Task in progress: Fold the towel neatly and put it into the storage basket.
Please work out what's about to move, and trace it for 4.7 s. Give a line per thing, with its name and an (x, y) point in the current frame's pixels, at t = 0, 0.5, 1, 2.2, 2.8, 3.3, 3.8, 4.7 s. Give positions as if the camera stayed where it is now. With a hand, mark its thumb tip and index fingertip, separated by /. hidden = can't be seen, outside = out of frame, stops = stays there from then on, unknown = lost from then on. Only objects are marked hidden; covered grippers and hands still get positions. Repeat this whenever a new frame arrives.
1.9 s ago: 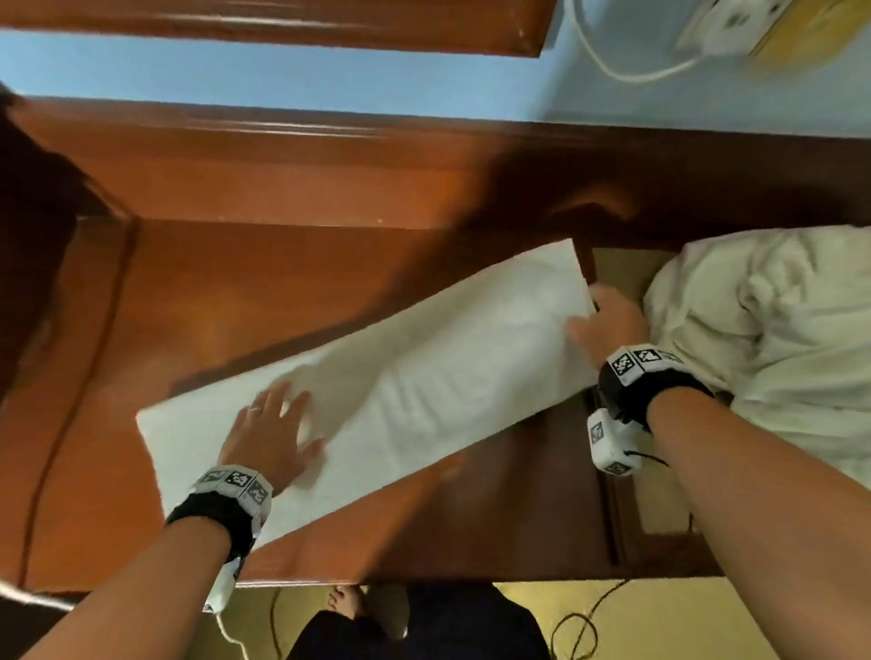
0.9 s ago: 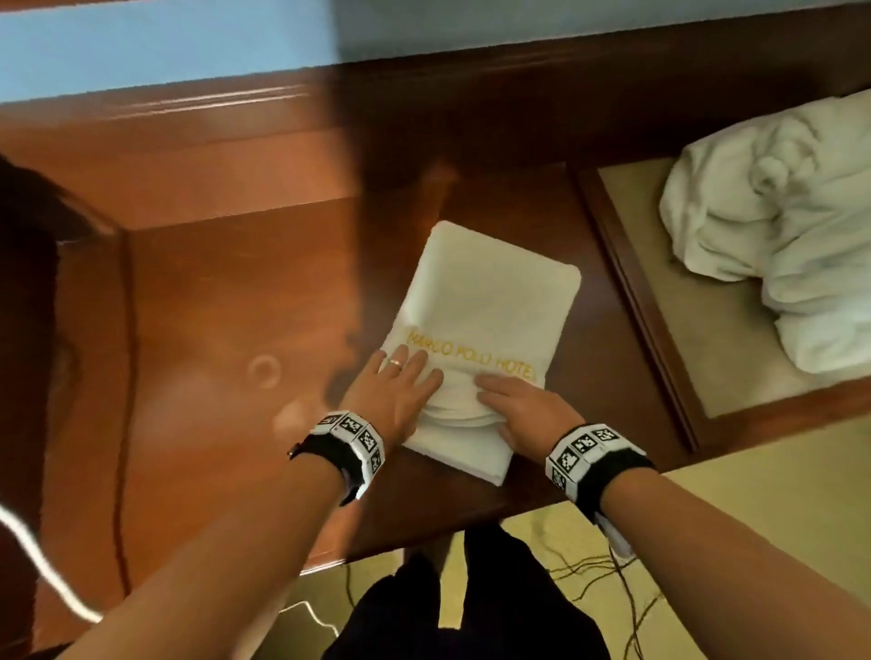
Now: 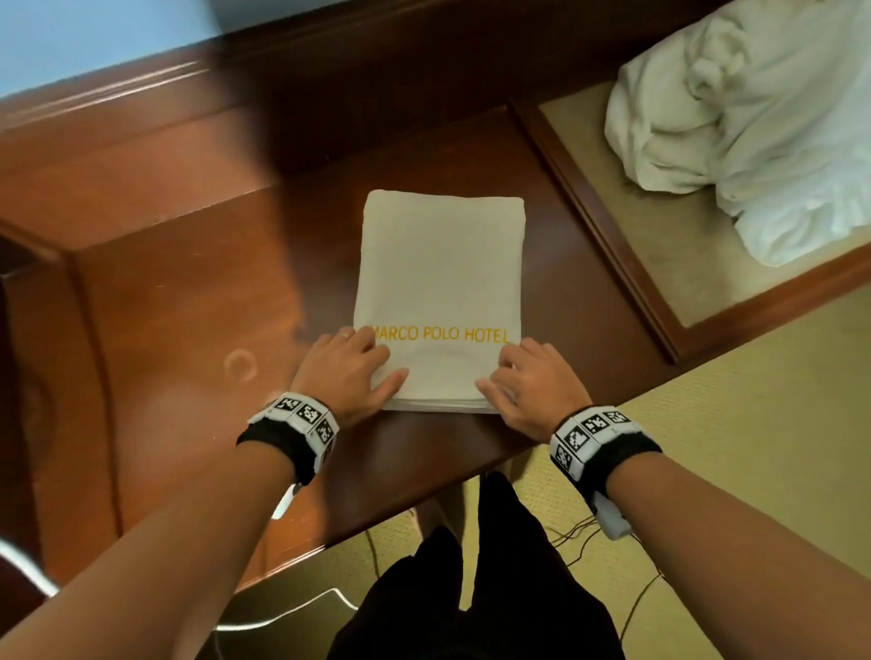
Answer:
white hotel towel with gold lettering: (441, 299) (440, 299) (442, 316) outside outside outside outside outside
left hand: (405, 373)/(378, 368) (387, 333)/(348, 304) (409, 363)/(389, 352) outside outside outside outside outside
right hand: (481, 381)/(497, 386) (497, 353)/(514, 331) (475, 353)/(492, 348) outside outside outside outside outside

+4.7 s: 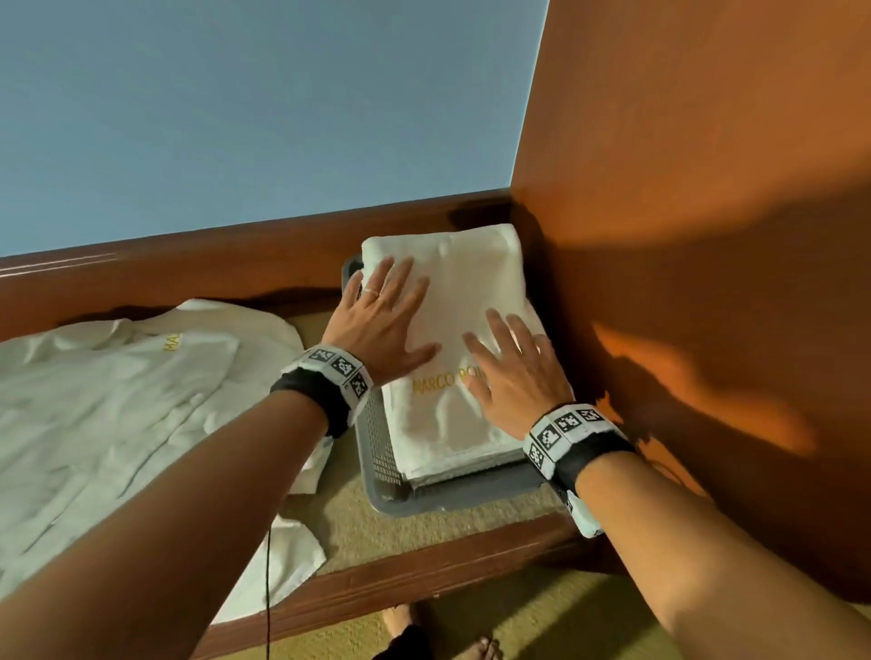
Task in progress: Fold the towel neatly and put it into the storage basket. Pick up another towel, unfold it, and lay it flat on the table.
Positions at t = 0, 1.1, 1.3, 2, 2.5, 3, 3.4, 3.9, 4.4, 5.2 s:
white hotel towel with gold lettering: (95, 422) (95, 422) (95, 422) (95, 422) outside outside outside outside outside hidden
left hand: (441, 344)/(424, 273) (380, 455)/(369, 417) (284, 452)/(275, 440) (99, 462)/(102, 429) (85, 438)/(95, 433) (45, 522)/(43, 528) (61, 593)/(62, 591) outside unknown
right hand: (469, 374)/(471, 335) (484, 415)/(483, 403) (381, 417)/(394, 414) (197, 401)/(191, 392) (187, 406)/(193, 390) (164, 429)/(171, 435) (85, 465)/(151, 442) outside outside unknown

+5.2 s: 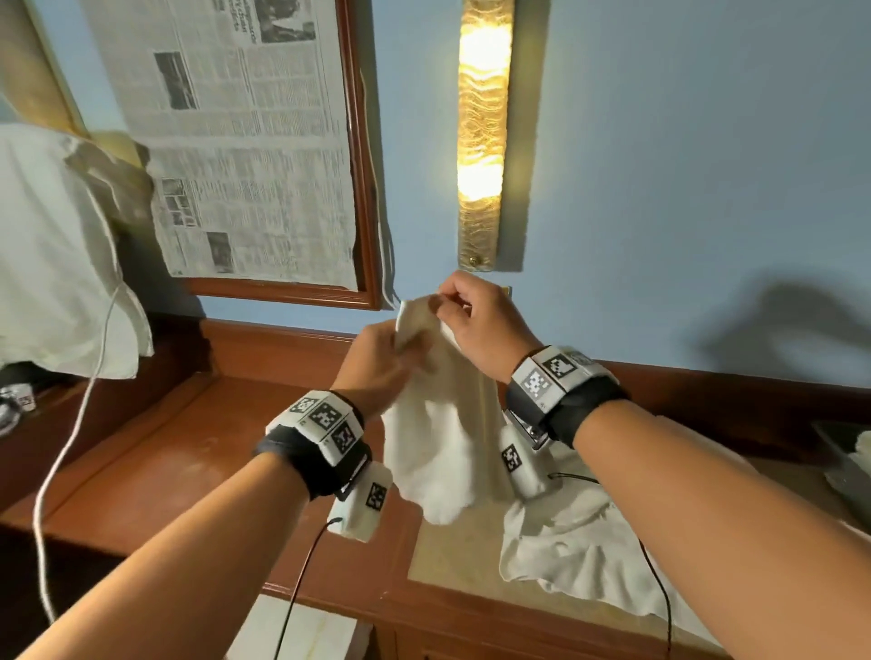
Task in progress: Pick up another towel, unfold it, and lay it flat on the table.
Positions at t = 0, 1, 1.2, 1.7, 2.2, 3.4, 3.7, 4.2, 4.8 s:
white hotel towel with gold lettering: (442, 415) (357, 362) (329, 372) (328, 418) (358, 473) (218, 572) (136, 626) (74, 643) (150, 598)
left hand: (431, 332)/(430, 355) (279, 248)/(299, 258) (298, 243)/(311, 281) (283, 271)/(287, 317) (381, 304)/(413, 336) (200, 363)/(201, 404) (76, 383)/(154, 429) (55, 411)/(48, 451) (113, 366)/(145, 400)
right hand: (437, 300)/(443, 309) (367, 258)/(347, 244) (327, 241)/(329, 252) (501, 452)/(498, 469) (412, 286)/(447, 344) (234, 356)/(252, 405) (208, 504)/(169, 502) (279, 603)/(249, 609) (237, 482)/(225, 515)

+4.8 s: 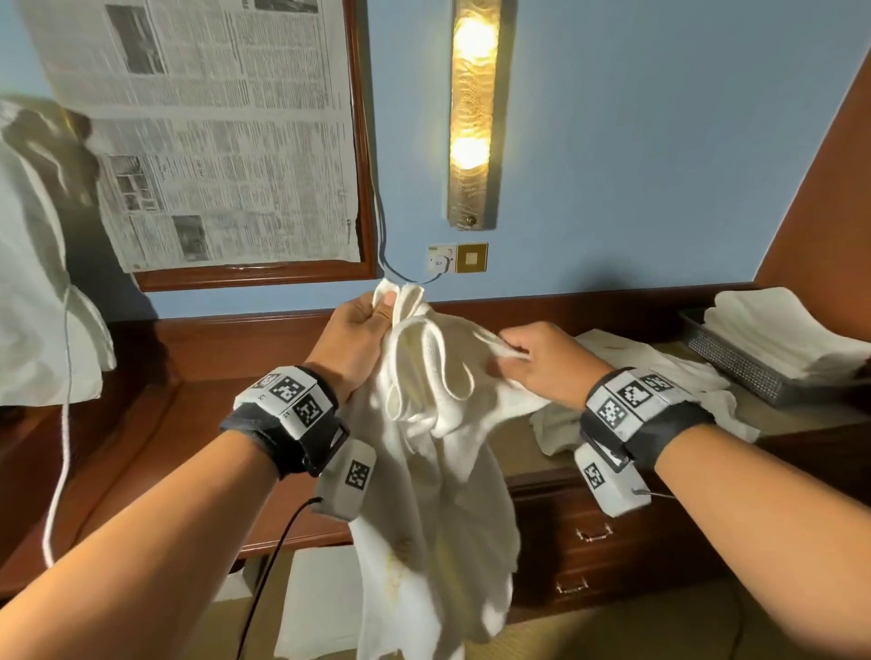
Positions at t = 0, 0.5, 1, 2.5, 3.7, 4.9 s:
white hotel towel with gold lettering: (435, 469) (431, 454) (402, 337) (455, 396) (437, 472) (323, 519)
left hand: (393, 291)/(413, 317) (404, 267)/(412, 293) (338, 98)/(356, 117) (424, 210)/(418, 235) (425, 320)/(427, 335) (340, 354)/(322, 381)
right hand: (494, 362)/(522, 370) (536, 241)/(518, 239) (402, 108)/(392, 84) (435, 269)/(433, 280) (429, 344)/(427, 356) (455, 453)/(442, 435)

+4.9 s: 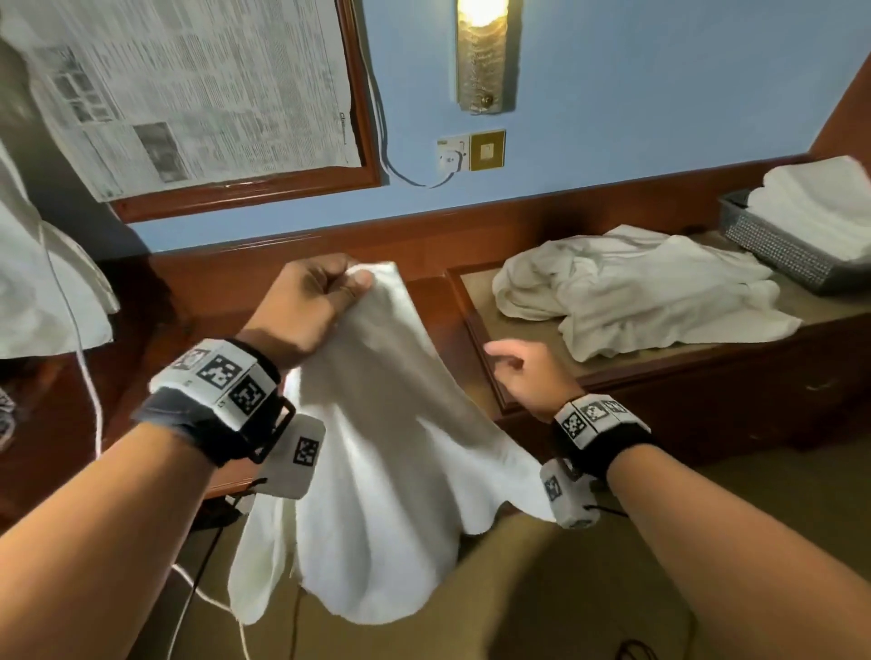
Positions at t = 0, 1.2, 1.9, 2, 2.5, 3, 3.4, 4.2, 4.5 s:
white hotel towel with gold lettering: (381, 456) (475, 318) (465, 373) (448, 370) (361, 350) (310, 468) (310, 481) (291, 353) (315, 326)
left hand: (371, 275)/(355, 309) (409, 333)/(409, 348) (407, 272)/(403, 293) (367, 313)/(358, 339) (182, 384)/(191, 389) (81, 410)/(89, 407) (46, 479)/(66, 483) (65, 316)/(76, 304) (147, 266)/(147, 265)
right hand: (502, 372)/(485, 354) (499, 38)/(509, 43) (445, 246)/(452, 244) (414, 217)/(420, 212) (390, 194)/(402, 189) (485, 354)/(495, 355) (525, 386)/(526, 386) (465, 259)/(467, 243) (442, 233)/(447, 229)

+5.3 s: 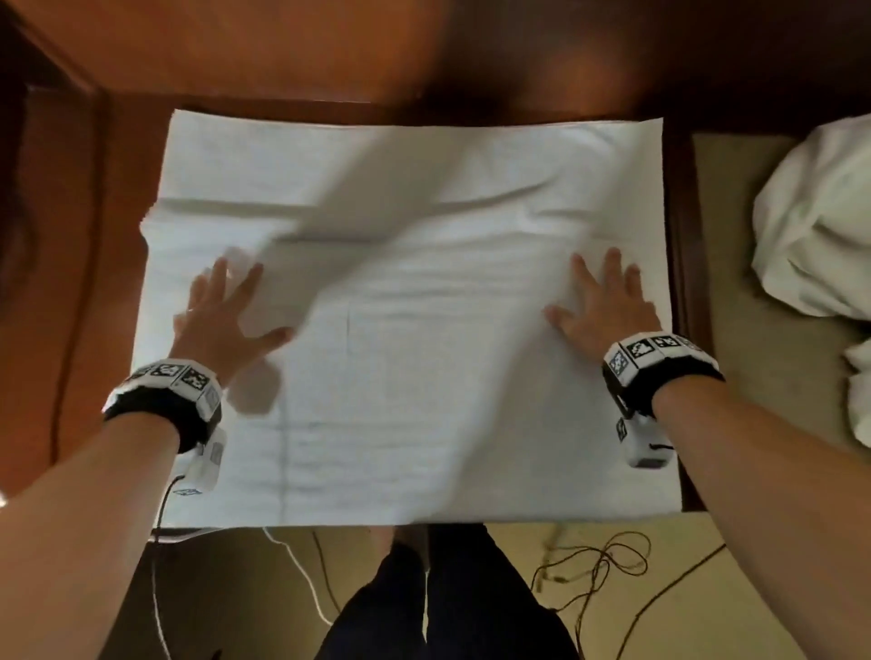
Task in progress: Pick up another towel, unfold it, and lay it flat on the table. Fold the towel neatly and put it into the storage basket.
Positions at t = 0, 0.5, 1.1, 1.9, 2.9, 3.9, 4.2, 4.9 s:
white hotel towel with gold lettering: (408, 324) (408, 316) (409, 308) (403, 308) (397, 356) (417, 289) (422, 276) (405, 336)
left hand: (296, 335)/(262, 270) (301, 329)/(269, 271) (322, 335)/(290, 267) (268, 479)/(221, 417) (197, 534)/(214, 512) (151, 289)/(170, 299) (218, 294)/(207, 241) (325, 452)/(289, 388)
right hand: (547, 310)/(575, 260) (533, 322)/(560, 271) (529, 321)/(557, 268) (542, 460)/(583, 401) (619, 528)/(601, 510) (655, 265)/(632, 265) (625, 263)/(619, 246) (387, 477)/(391, 410)

